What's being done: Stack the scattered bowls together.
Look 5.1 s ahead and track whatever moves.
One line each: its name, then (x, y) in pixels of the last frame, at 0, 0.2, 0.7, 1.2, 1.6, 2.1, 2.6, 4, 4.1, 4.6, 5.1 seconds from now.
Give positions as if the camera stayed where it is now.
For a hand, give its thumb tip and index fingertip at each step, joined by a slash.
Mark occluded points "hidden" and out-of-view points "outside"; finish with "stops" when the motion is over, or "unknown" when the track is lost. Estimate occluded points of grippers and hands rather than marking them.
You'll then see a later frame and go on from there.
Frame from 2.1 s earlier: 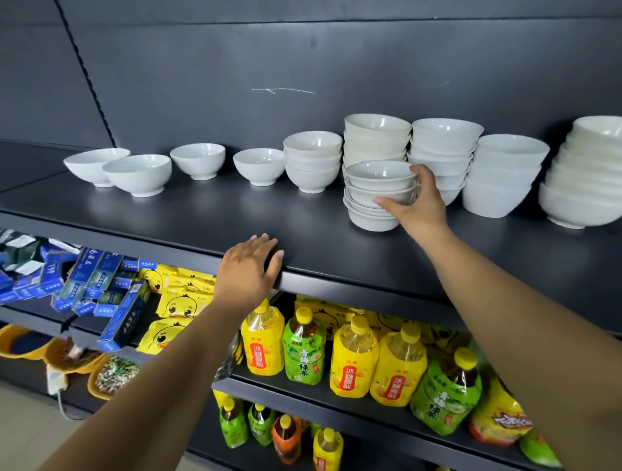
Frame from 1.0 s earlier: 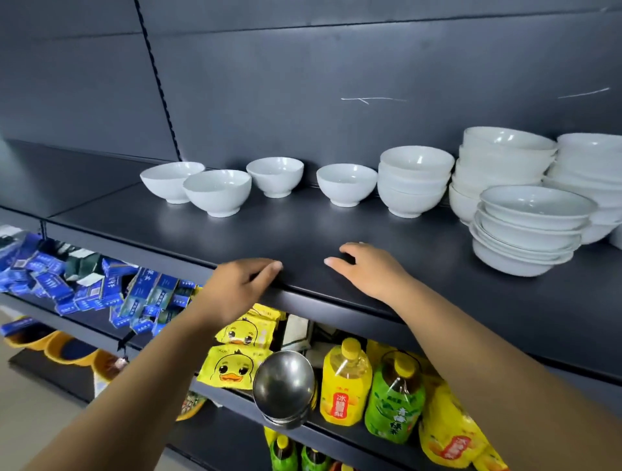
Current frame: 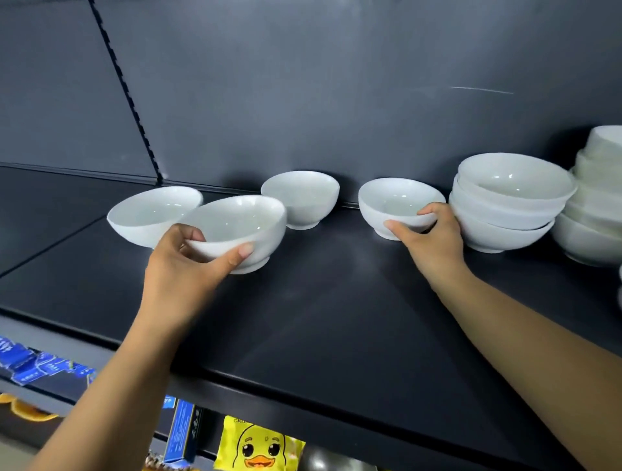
white bowl: (233, 232) (287, 192) (393, 187) (393, 193) (379, 202) stops
white bowl: (302, 197) (302, 197) (302, 197) (302, 197) (302, 197) (294, 186) (382, 147) (386, 176) (377, 173) stops
cream bowl: (515, 182) (515, 182) (515, 182) (515, 182) (515, 182) (515, 182) (515, 182) (507, 177) (506, 178) (502, 183) (505, 204)
left hand: (259, 246)/(210, 239) (309, 214)/(250, 201) (410, 203)/(368, 191) (405, 214)/(370, 195) (306, 164)/(285, 159) (307, 196)/(276, 194) (392, 169)/(350, 163) (408, 220)/(347, 154) (399, 215)/(344, 154) (389, 215)/(337, 153) (387, 208)/(335, 152)
right hand: (387, 220)/(416, 210) (386, 226)/(411, 215) (385, 237)/(434, 195) (386, 235)/(416, 195) (386, 236)/(409, 203) (389, 236)/(411, 200) (385, 235)/(410, 201) (493, 211)/(506, 191) (488, 214)/(504, 211) (492, 195)/(496, 190) (512, 230)/(514, 220)

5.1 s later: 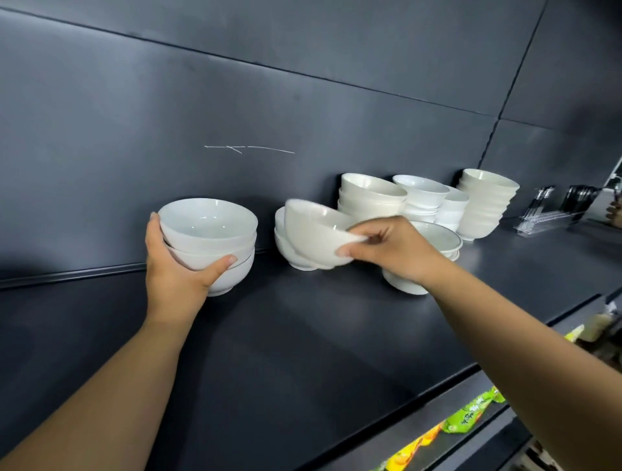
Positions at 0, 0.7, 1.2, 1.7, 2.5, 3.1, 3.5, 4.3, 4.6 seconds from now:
white bowl: outside outside outside outside outside outside outside (198, 232) (320, 202)
cream bowl: (322, 233) (291, 302) (289, 298) (258, 314) (283, 317) (209, 335) (169, 342) (187, 340) (187, 340)
left hand: (231, 256)/(155, 209) (219, 243)/(157, 205) (309, 318)/(242, 265) (252, 308)/(248, 300) (309, 352)/(272, 297) outside outside (222, 280)/(154, 221) (342, 231)/(307, 188)
right hand: (334, 252)/(334, 244) (307, 335)/(301, 320) (326, 258)/(323, 254) (319, 255)/(316, 232) (319, 243)/(319, 217) (206, 370)/(203, 320) (160, 379)/(170, 326) (258, 250)/(260, 207) (342, 228)/(340, 186)

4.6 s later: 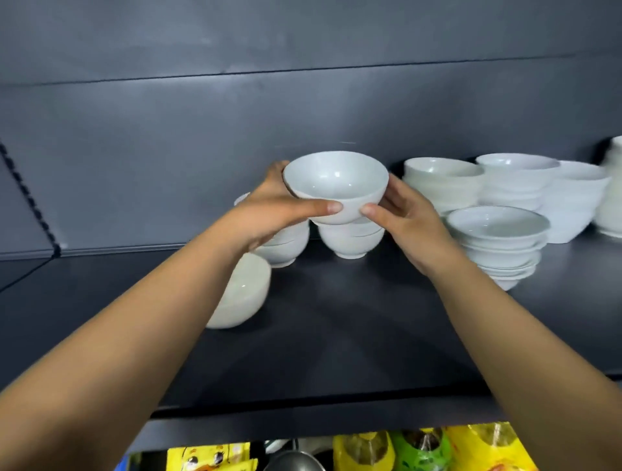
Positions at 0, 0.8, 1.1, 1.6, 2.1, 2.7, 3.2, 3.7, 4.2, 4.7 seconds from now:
stack of shallow rimmed bowls: (499, 245) (499, 245) (499, 245) (499, 245) (499, 245) (499, 245) (499, 245) (499, 245) (499, 245) (484, 247)
white bowl: (336, 185) (351, 198) (352, 201) stops
cream bowl: (240, 289) (240, 289) (240, 289) (240, 289) (226, 288) (428, 284) outside outside outside (604, 252)
left hand: (344, 209)/(322, 173) (341, 225)/(336, 204) (345, 225)/(339, 209) (301, 192)/(293, 174) (217, 312)/(209, 274) (432, 303)/(389, 250) outside outside outside/(619, 258) (522, 267)/(439, 230)
right hand: (356, 209)/(360, 169) (355, 217)/(370, 191) (357, 219)/(371, 194) (357, 219)/(373, 194) (240, 325)/(245, 271) (459, 337)/(473, 270) outside outside outside outside

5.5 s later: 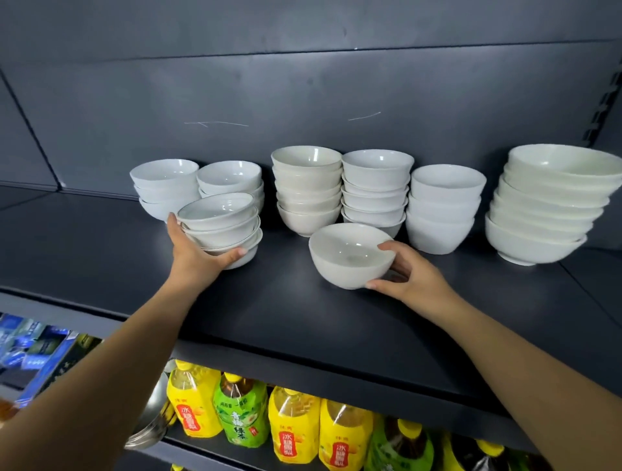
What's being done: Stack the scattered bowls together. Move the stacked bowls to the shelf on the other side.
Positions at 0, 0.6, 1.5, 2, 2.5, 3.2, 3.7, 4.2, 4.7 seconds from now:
stack of shallow rimmed bowls: (222, 230) (224, 232) (224, 232) (224, 232) (224, 232) (225, 231) (243, 231) (215, 259) outside
cream bowl: (351, 254) (310, 248) (298, 138) (302, 151) (306, 152) (299, 152) stops
left hand: (244, 246)/(175, 207) (299, 269)/(295, 240) (280, 151)/(273, 138) (292, 171)/(281, 151) (298, 177)/(284, 153) (198, 210)/(206, 204) (223, 226)/(226, 205) (198, 248)/(186, 217) outside
right hand: (363, 287)/(372, 250) (311, 227)/(328, 196) (305, 154)/(319, 138) (304, 173)/(312, 160) (309, 176)/(328, 153) (230, 238)/(258, 209) (236, 233)/(262, 207) (225, 219)/(245, 208) outside

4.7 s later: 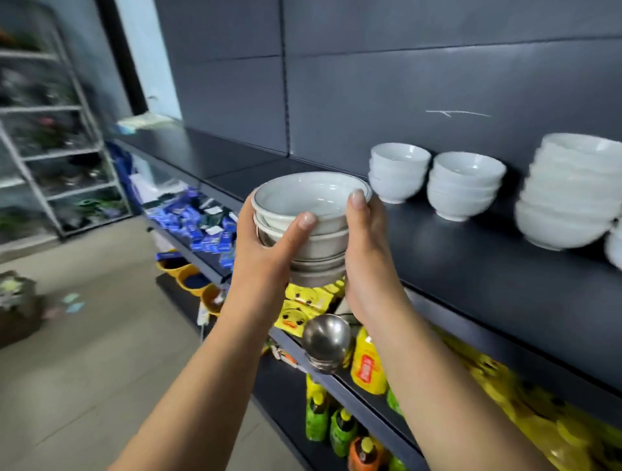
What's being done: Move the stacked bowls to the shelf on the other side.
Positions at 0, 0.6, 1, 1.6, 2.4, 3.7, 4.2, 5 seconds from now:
stack of shallow rimmed bowls: (309, 228) outside outside (17, 154) (70, 120) (153, 115) (148, 113) (148, 113)
left hand: (313, 215)/(288, 187) outside outside (5, 133)/outside (57, 108)/(59, 107) (152, 113)/(163, 110) (150, 114)/(160, 110) (149, 115)/(157, 108)
right hand: (344, 183)/(344, 175) outside outside (25, 132)/(25, 136) (71, 106)/(76, 107) (161, 111)/(167, 110) (154, 110)/(159, 109) (154, 111)/(163, 111)

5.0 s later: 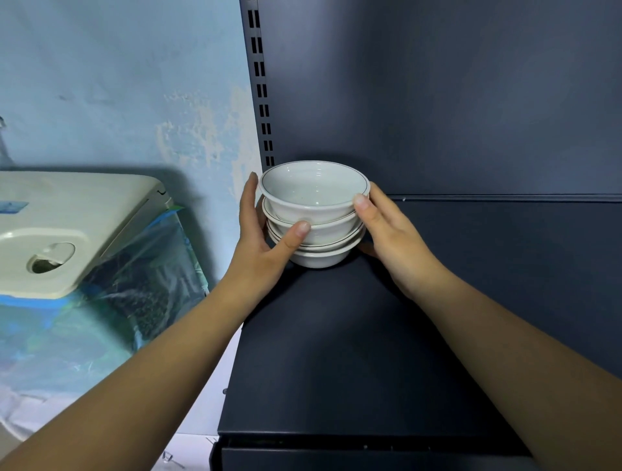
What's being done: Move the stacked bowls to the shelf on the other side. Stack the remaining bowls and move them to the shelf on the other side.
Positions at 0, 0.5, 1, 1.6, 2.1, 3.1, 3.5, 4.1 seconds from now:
stack of shallow rimmed bowls: (314, 213) (315, 210) (303, 175) (296, 172) (375, 265) hidden hidden hidden
left hand: (316, 221)/(263, 168) (325, 251)/(265, 179) (308, 215)/(289, 182) (307, 214)/(292, 189) outside/(562, 415) unknown
right hand: (345, 194)/(333, 175) (334, 226)/(343, 183) (315, 208)/(318, 178) (320, 208)/(327, 179) outside unknown

